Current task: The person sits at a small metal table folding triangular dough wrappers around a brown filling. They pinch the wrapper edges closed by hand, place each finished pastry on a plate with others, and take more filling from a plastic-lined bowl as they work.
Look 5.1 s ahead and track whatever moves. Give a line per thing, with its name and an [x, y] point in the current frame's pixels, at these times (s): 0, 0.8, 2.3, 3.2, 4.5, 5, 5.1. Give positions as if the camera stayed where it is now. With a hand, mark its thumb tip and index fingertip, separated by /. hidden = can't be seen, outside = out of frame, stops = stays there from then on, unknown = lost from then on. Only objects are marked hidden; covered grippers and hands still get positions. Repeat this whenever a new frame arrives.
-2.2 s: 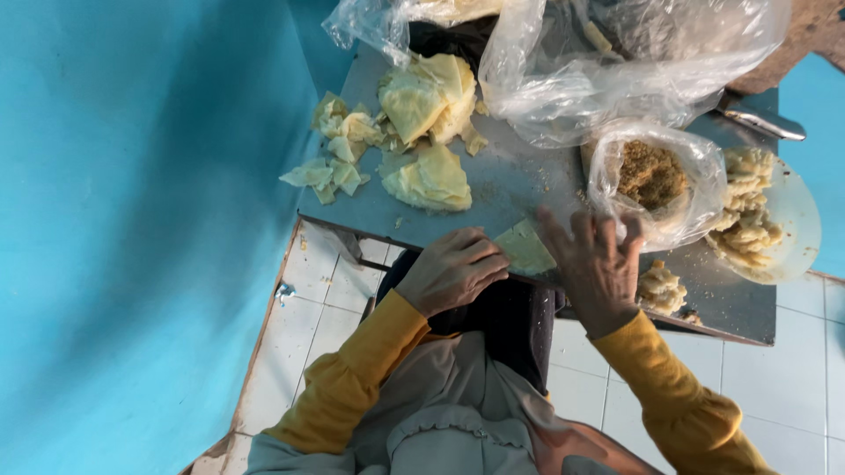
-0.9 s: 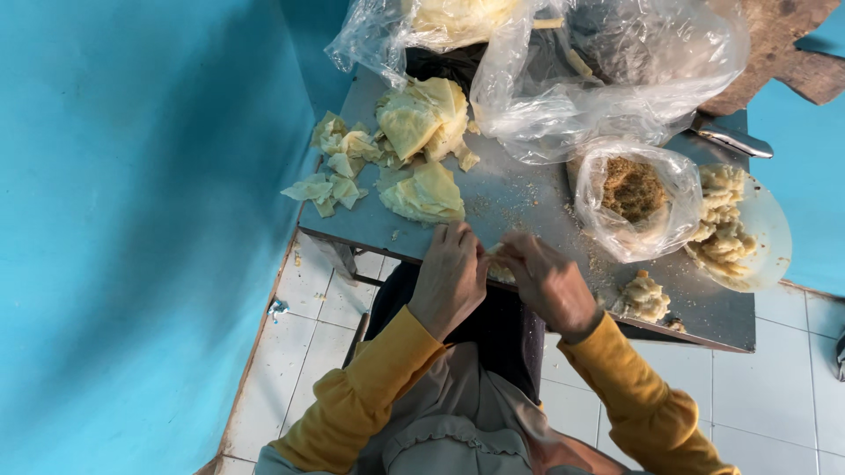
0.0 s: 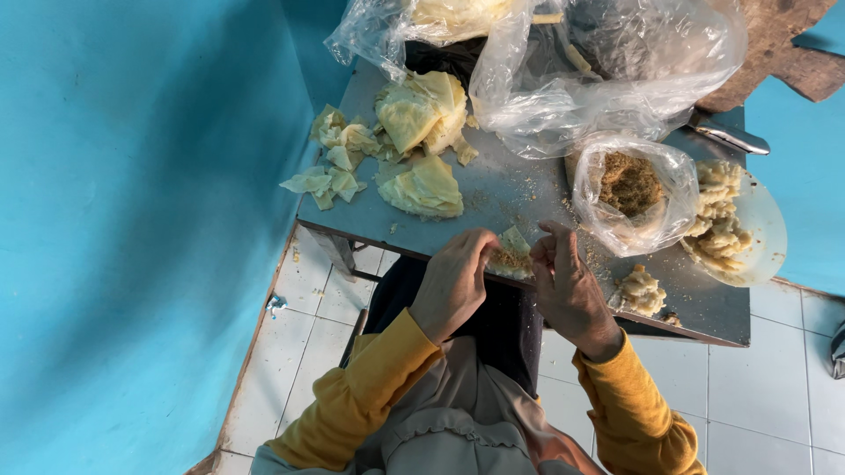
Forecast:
left hand: [488, 259]/[491, 247] [494, 255]/[490, 251] [496, 273]/[511, 257] [500, 272]/[508, 257] [504, 248]/[499, 242] stops
right hand: [539, 262]/[544, 224] [541, 258]/[534, 224] [547, 266]/[546, 222] [528, 257]/[522, 203] [516, 263]/[531, 188] [523, 248]/[543, 209] [520, 259]/[536, 187]

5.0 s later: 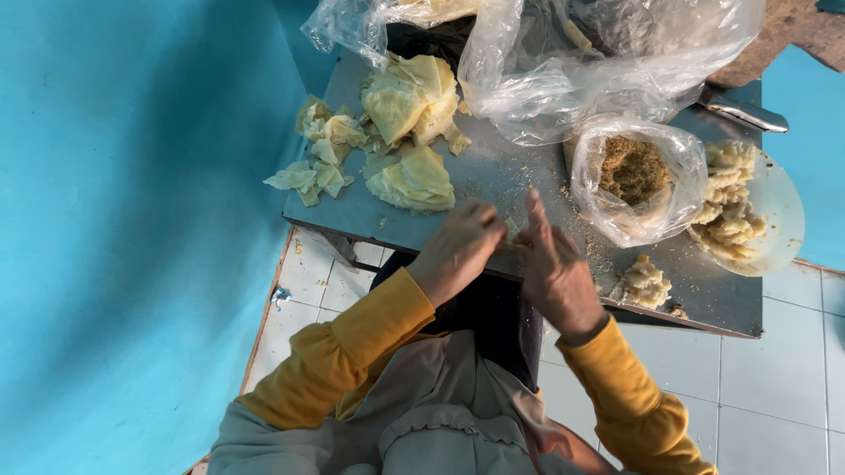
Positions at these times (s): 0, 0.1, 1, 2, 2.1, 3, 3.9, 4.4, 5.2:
triangular dough wrapper: [510, 237] [508, 236] hidden [606, 57] [581, 41] stops
triangular dough wrapper: hidden hidden hidden hidden hidden [498, 220] [494, 225] [500, 236] [502, 244]
left hand: [495, 243]/[495, 234] [501, 239]/[495, 232] [500, 239]/[493, 206] [416, 188]/[403, 145] [414, 192]/[399, 145] [420, 189]/[419, 161] [485, 249]/[482, 235] [494, 273]/[492, 259] [475, 366]/[473, 346]
right hand: [523, 238]/[542, 199] [522, 249]/[537, 174] [520, 245]/[522, 192] [598, 118]/[621, 36] [512, 143]/[505, 76] [551, 249]/[558, 207] [523, 247]/[536, 208] [646, 347]/[629, 295] [643, 345]/[633, 314]

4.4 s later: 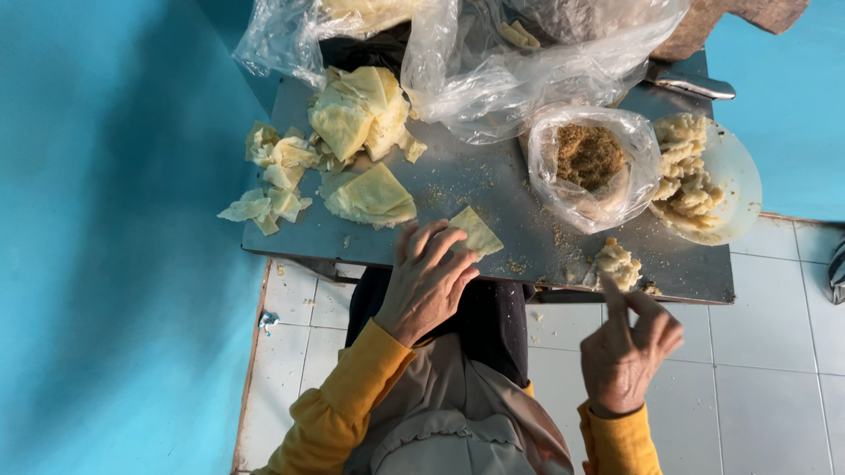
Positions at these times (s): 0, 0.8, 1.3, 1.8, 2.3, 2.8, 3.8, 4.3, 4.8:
left hand: [474, 271]/[470, 258] [453, 377]/[446, 360] [461, 258]/[470, 239] [474, 274]/[471, 255] [473, 270]/[475, 253] [470, 269]/[473, 254] [463, 253]/[449, 248] stops
right hand: [631, 323]/[608, 274] [628, 322]/[614, 293] [612, 308]/[584, 278] [520, 245]/[481, 225] [520, 251]/[480, 217] [510, 234]/[497, 208] [604, 156]/[606, 117] [526, 212]/[538, 178] [524, 262]/[505, 232]

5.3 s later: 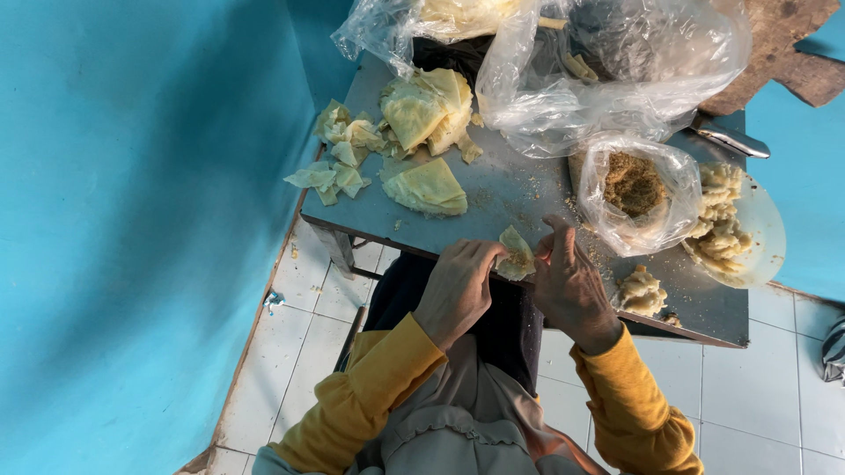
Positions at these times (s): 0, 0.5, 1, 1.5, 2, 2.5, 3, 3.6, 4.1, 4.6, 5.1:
triangular dough wrapper: [514, 256] [514, 249] [511, 240] [509, 242] [509, 241] [515, 233] [546, 171] [591, 83] [579, 69] [579, 69] hidden
triangular dough wrapper: hidden hidden hidden hidden hidden hidden hidden hidden [431, 181] [496, 243] [503, 253]
left hand: [491, 265]/[499, 254] [502, 270]/[504, 259] [501, 256]/[507, 242] [502, 241]/[497, 238] [493, 246]/[496, 237] [496, 254]/[497, 236] [495, 260]/[485, 240] [417, 199]/[422, 164] [425, 191]/[409, 156] [463, 233]/[459, 206] [490, 285]/[488, 271]
right hand: [543, 260]/[547, 219] [525, 275]/[530, 229] [516, 247]/[521, 198] [522, 250]/[527, 183] [523, 242]/[529, 193] [519, 248]/[525, 197] [520, 263]/[518, 212] [603, 130]/[634, 68] [443, 186]/[447, 126] [511, 253]/[507, 222] [634, 350]/[620, 299]

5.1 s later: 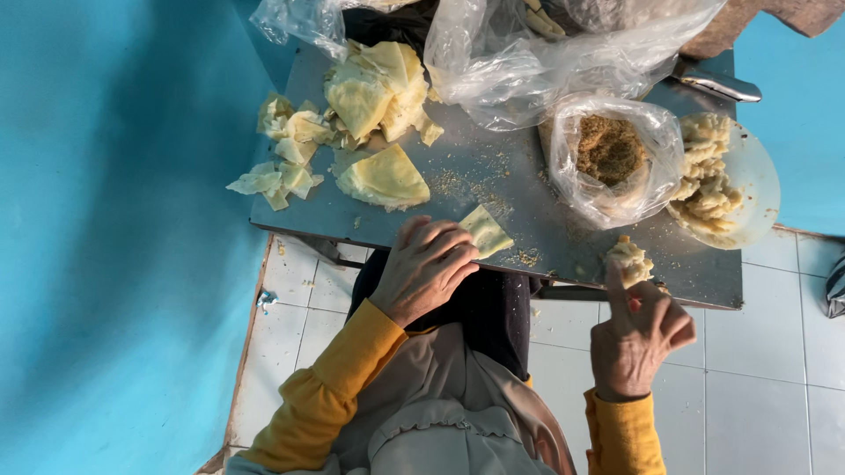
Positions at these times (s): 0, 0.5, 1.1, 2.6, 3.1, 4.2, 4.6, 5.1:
left hand: [475, 268]/[471, 254] [478, 267]/[480, 252] [478, 265]/[485, 248] [469, 244]/[454, 231] [459, 236]/[456, 230] [476, 259]/[483, 244] [468, 242]/[475, 232] [473, 253]/[479, 237]
right hand: [629, 316]/[611, 266] [559, 251]/[521, 240] [517, 243]/[481, 210] [616, 117]/[620, 109] [486, 252]/[482, 239] [497, 265]/[497, 220] [492, 257]/[494, 213] [496, 250]/[499, 207]

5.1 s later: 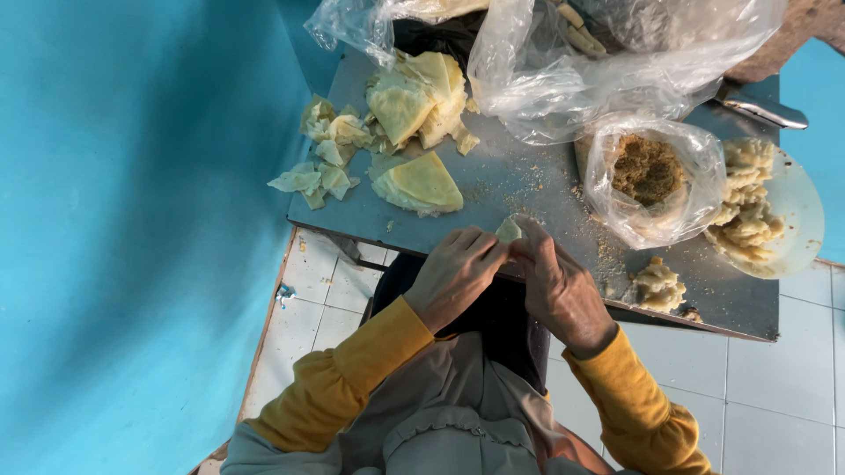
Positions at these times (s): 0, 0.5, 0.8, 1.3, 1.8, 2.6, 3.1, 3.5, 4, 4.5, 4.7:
triangular dough wrapper: hidden hidden hidden hidden hidden hidden [416, 176] [429, 170] [506, 236] [513, 243] [512, 242]
left hand: [495, 265]/[502, 249] [493, 254]/[496, 245] [492, 247]/[497, 236] [491, 256]/[496, 241] [500, 272]/[485, 243] [403, 187]/[407, 149] [408, 187]/[395, 160] [417, 186]/[401, 151] [479, 250]/[480, 230] [491, 277]/[488, 259] [493, 279]/[492, 264]
right hand: [519, 263]/[526, 220] [522, 253]/[527, 202] [525, 243]/[531, 195] [522, 246]/[521, 198] [524, 266]/[524, 226] [575, 153]/[577, 105] [434, 189]/[433, 124] [452, 168]/[464, 132] [519, 259]/[520, 242] [647, 332]/[634, 284] [660, 327]/[625, 300]

